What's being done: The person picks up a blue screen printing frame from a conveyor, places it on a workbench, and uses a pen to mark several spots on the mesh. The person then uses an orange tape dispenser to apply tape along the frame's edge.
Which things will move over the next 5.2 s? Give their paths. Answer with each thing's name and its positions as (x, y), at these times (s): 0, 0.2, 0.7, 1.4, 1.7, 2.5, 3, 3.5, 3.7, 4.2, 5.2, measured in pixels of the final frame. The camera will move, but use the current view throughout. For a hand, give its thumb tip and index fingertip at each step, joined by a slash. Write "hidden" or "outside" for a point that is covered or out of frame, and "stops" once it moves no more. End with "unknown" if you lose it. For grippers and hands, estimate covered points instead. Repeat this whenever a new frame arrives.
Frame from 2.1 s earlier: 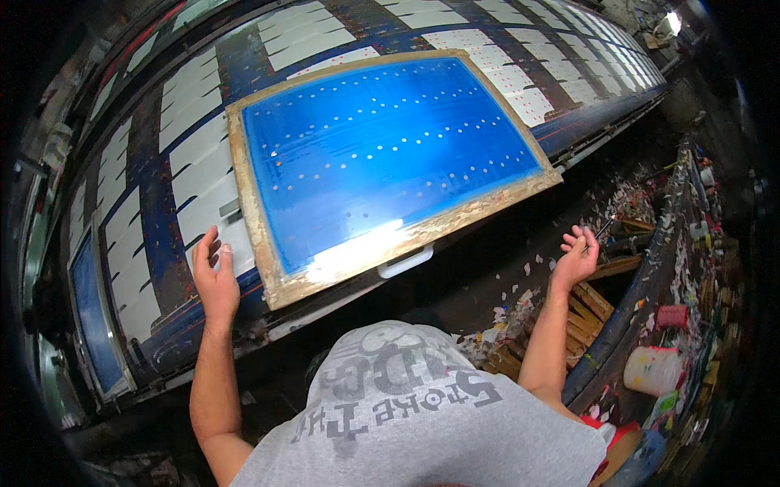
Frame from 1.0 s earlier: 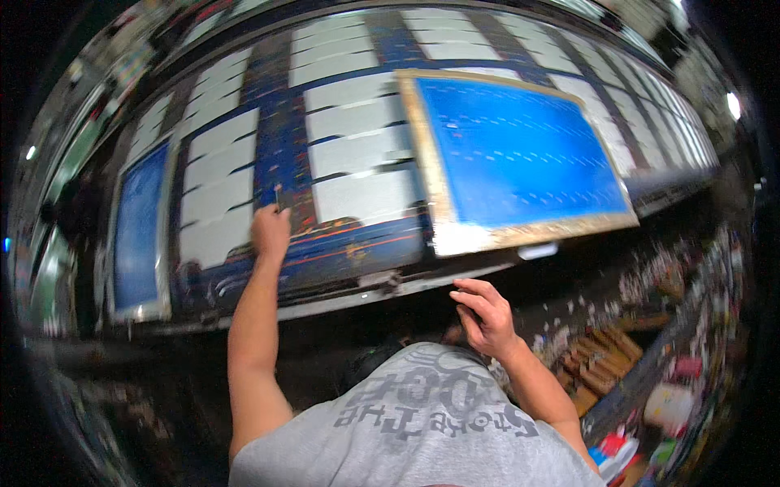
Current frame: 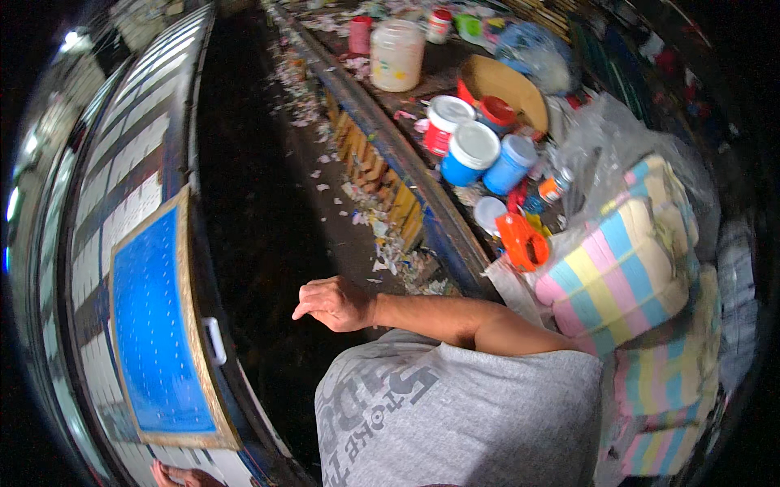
orange tape dispenser: (522, 241) (522, 241) (521, 238) (469, 223) (410, 221) (245, 308) (205, 325) (181, 274) (179, 262) (174, 262) (162, 217)
strip of clear tape: hidden hidden hidden hidden hidden hidden hidden hidden hidden (181, 297) (178, 333)
left hand: (166, 467)/(161, 465) (178, 369)/(166, 366) (337, 259)/(331, 259) (396, 271)/(393, 228) (379, 282)/(367, 242) (236, 358)/(225, 352) (212, 364)/(205, 360) (191, 306)/(188, 308) (186, 293)/(181, 296) (182, 304)/(180, 307) (225, 448)/(232, 450)
right hand: (309, 314)/(301, 316) (343, 289)/(336, 286) (508, 260)/(525, 243) (478, 242)/(489, 240) (425, 236)/(434, 233) (286, 286)/(266, 290) (238, 301)/(217, 297) (209, 249)/(192, 248) (207, 238)/(190, 238) (206, 241)/(191, 240) (179, 196)/(169, 195)

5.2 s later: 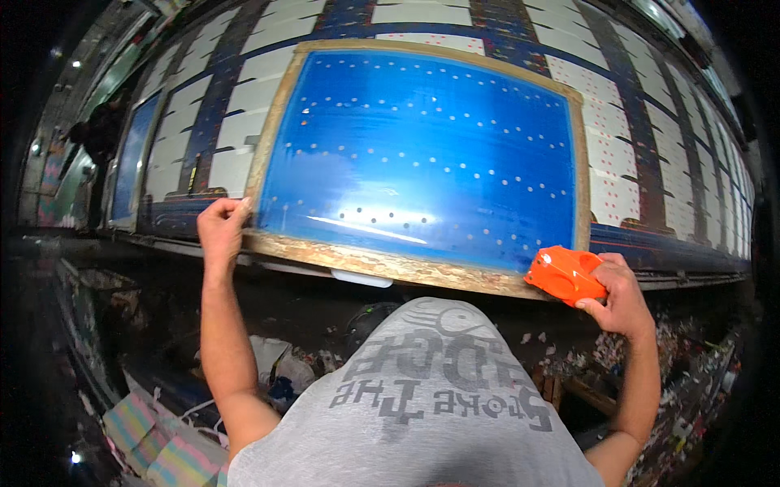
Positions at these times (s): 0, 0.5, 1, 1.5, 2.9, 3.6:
orange tape dispenser: (568, 275) (568, 274) (565, 274) (569, 284) (583, 273) (612, 257)
strip of clear tape: (388, 231) (389, 238) (388, 233) (398, 237) (398, 229) (442, 220)
left hand: (246, 202)/(244, 209) (260, 206)/(255, 217) (262, 203)/(257, 211) (224, 196)/(226, 202) (258, 199)/(252, 209) (180, 176)/(186, 176)
right hand: (577, 309)/(593, 287) (580, 303)/(594, 281) (574, 304)/(586, 281) (581, 319)/(588, 290) (597, 293)/(605, 272) (617, 281)/(632, 267)

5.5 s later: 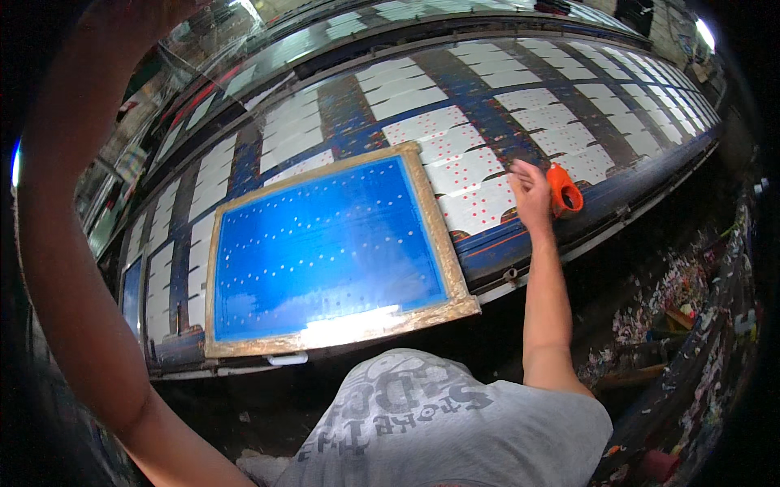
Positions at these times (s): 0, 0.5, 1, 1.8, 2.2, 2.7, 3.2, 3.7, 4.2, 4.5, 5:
strip of clear tape: (335, 103) (248, 174) (200, 226) (238, 288) (260, 304) (299, 338) (308, 335) (313, 322) (317, 320) (311, 320) (307, 321)
right hand: (507, 177)/(512, 162) (414, 247)/(365, 230) (351, 288)/(351, 279) (387, 275)/(388, 275) (415, 274)/(414, 273) (465, 304)/(461, 291) (458, 304)/(459, 301) (448, 304)/(452, 305) (440, 297)/(441, 298) (441, 299)/(446, 282) (454, 294)/(459, 282)

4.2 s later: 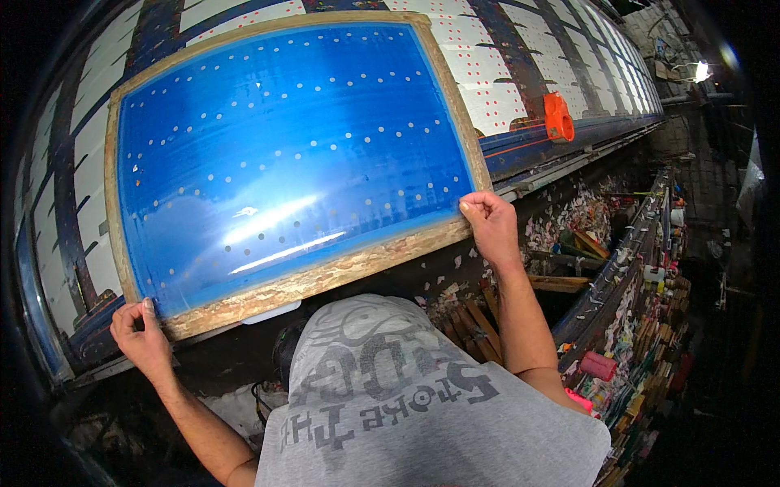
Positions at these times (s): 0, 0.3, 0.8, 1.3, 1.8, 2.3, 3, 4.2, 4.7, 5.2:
strip of clear tape: (305, 243) (293, 244) (284, 246) (287, 245) (286, 243) (299, 239) (301, 235) stops
right hand: (462, 204)/(461, 204) (457, 204)/(461, 185) (466, 199)/(468, 184) (466, 195)/(468, 182) (462, 197)/(464, 184) (452, 198)/(456, 184) (445, 197)/(452, 186) (444, 200)/(452, 187) (444, 199)/(453, 184) (454, 198)/(475, 173)

